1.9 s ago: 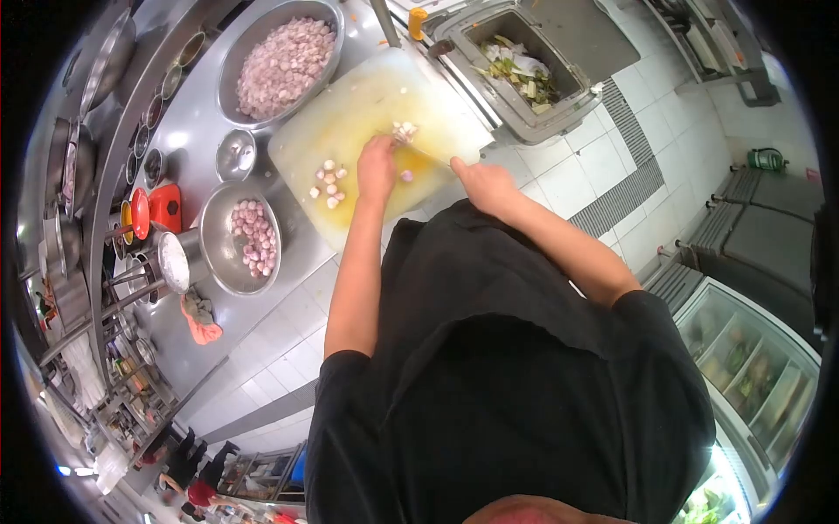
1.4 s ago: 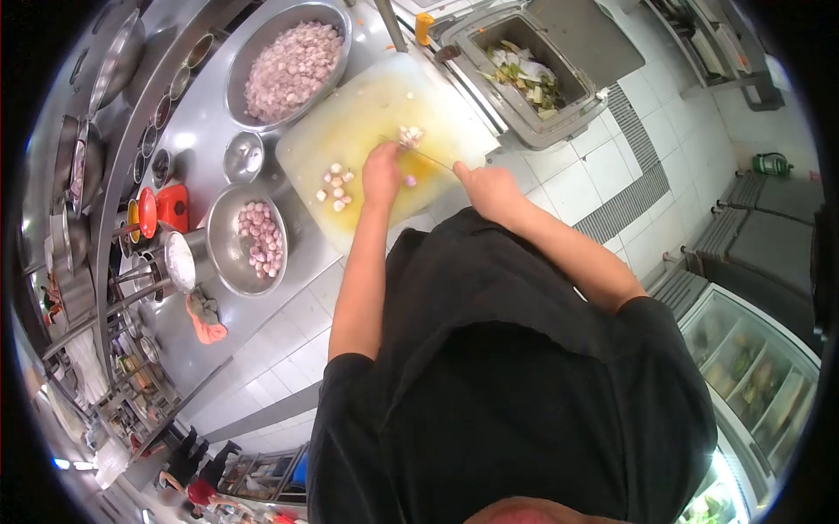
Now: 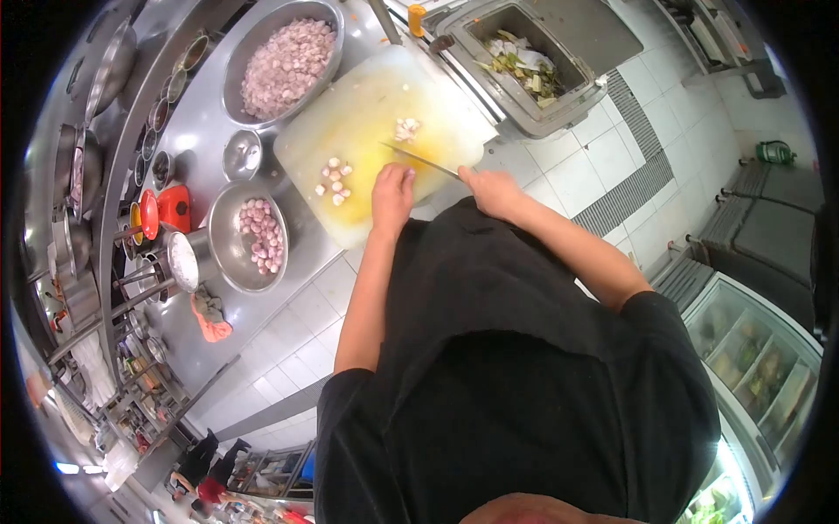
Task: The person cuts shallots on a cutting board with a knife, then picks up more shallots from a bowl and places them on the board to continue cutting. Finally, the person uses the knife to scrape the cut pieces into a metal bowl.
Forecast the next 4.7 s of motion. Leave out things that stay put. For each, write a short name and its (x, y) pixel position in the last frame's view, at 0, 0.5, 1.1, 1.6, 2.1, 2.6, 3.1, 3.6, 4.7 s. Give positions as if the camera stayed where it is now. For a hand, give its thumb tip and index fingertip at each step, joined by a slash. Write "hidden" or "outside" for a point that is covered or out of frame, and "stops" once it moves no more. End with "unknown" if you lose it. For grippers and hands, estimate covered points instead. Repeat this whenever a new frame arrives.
kitchen knife: (425, 161) (426, 167) (421, 163) (429, 157) (427, 156) (428, 152) (427, 157) (420, 155) (418, 177)
purple peeled shallot: (409, 172) (405, 164) (402, 158) (400, 148) (400, 147) (395, 152) (399, 149) (393, 147) hidden
left hand: (410, 173)/(408, 169) (402, 165)/(401, 163) (400, 159)/(398, 156) (395, 154)/(395, 150) (397, 152)/(396, 149) (388, 158)/(393, 148) (392, 160)/(400, 151) (394, 157)/(398, 152) (337, 161)/(334, 153)

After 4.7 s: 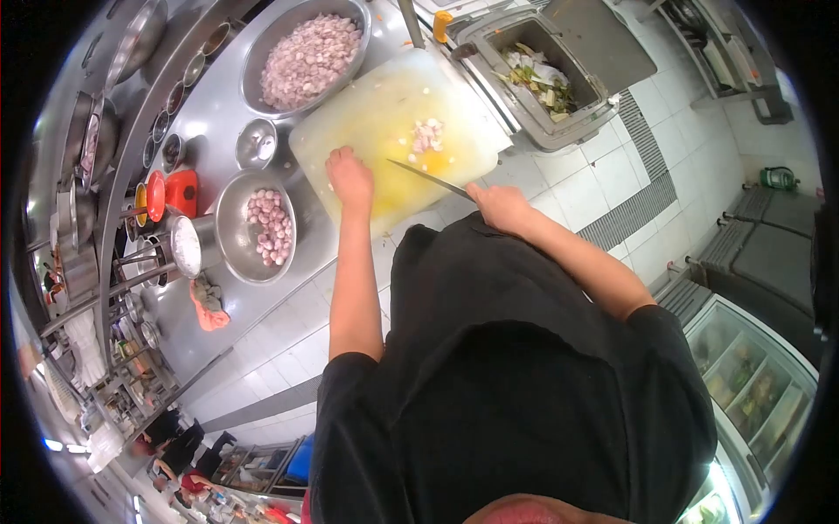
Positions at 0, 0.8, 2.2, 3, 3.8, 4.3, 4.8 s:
kitchen knife: (433, 179) (433, 167) (437, 157) (438, 161) (431, 162) (433, 161) (435, 169)
left hand: (353, 157)/(350, 150) (402, 163)/(401, 157) (407, 160)/(407, 155) (407, 158)/(412, 154) (409, 157)/(411, 155) stops
right hand: (490, 210)/(478, 193) (482, 199)/(473, 184) (489, 196)/(480, 181) (487, 195)/(479, 182) (482, 193)/(474, 179) (489, 195)/(479, 182) (487, 201)/(477, 187)

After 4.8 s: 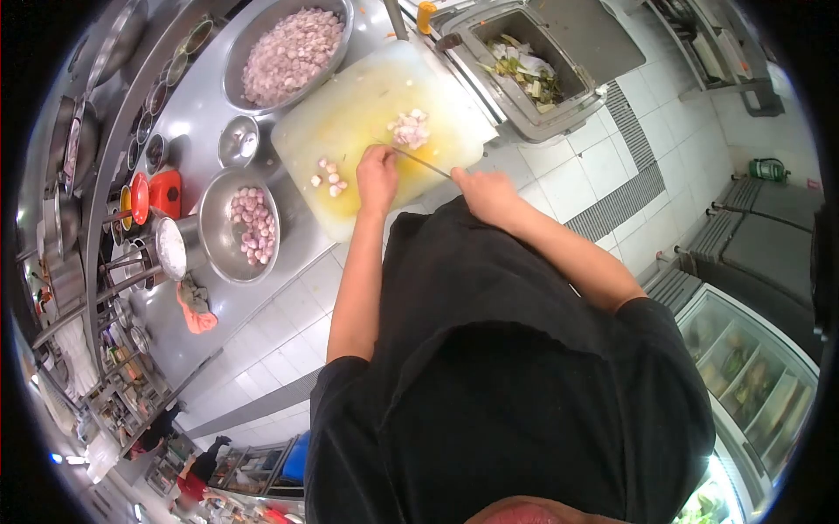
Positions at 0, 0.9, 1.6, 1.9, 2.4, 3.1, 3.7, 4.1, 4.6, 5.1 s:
left hand: (393, 156)/(392, 154) (397, 148)/(399, 143) (400, 146)/(403, 142) (397, 145)/(400, 141) (394, 149)/(398, 145) (321, 157)/(317, 151) (389, 155)/(388, 152) stops

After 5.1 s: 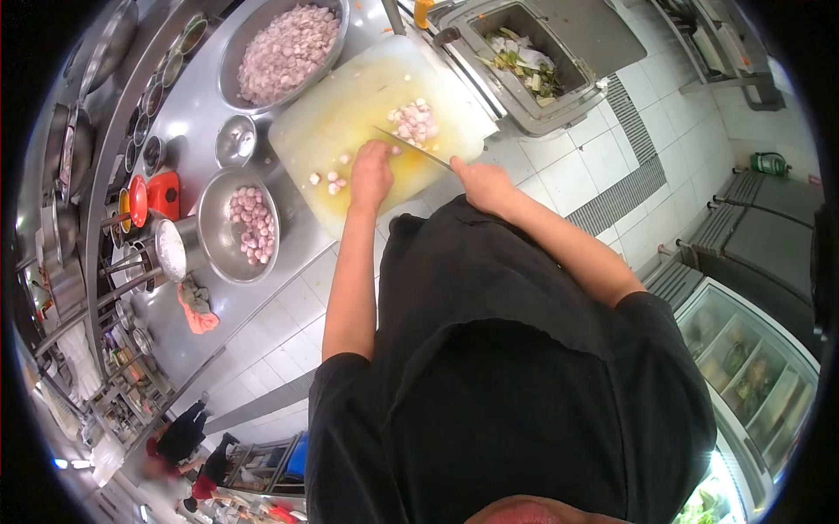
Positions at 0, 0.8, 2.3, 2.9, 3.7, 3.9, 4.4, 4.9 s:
kitchen knife: (416, 148) (425, 152) (422, 150) (419, 152) (405, 162) (406, 162) (413, 156) (418, 149)
peeled shallot piece: (343, 159) (343, 159) (343, 159) (343, 159) (383, 159) (384, 158) (391, 149) (392, 144)

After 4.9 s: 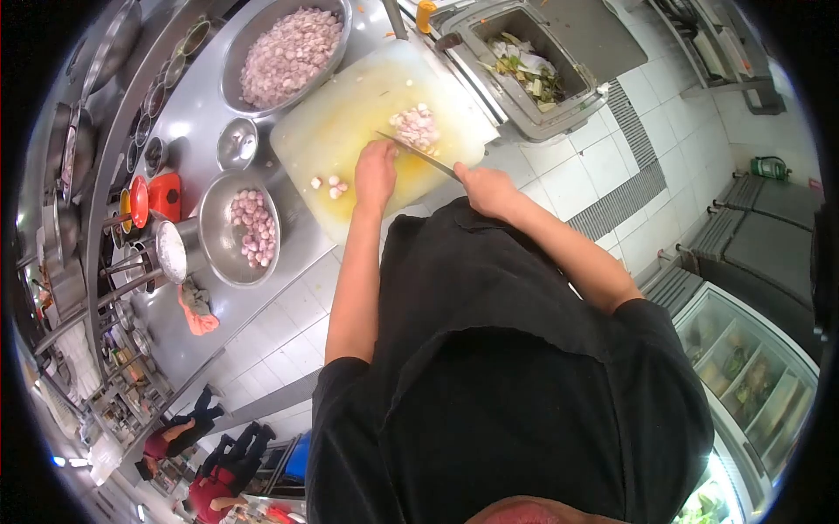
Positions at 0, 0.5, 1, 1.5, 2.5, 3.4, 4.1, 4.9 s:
left hand: (390, 152)/(392, 149) (389, 158)/(391, 154) (390, 158)/(391, 156) (391, 159)/(392, 157) (381, 164)/(378, 160) (390, 156)/(389, 152) stops

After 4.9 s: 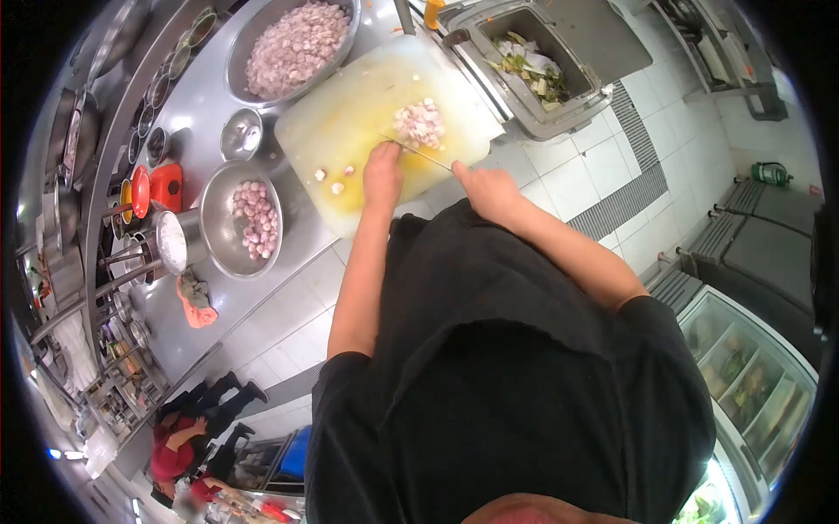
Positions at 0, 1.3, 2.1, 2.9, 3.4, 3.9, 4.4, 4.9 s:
peeled shallot piece: (349, 170) (349, 170) (394, 155) (393, 163) (386, 153) (395, 141) hidden hidden

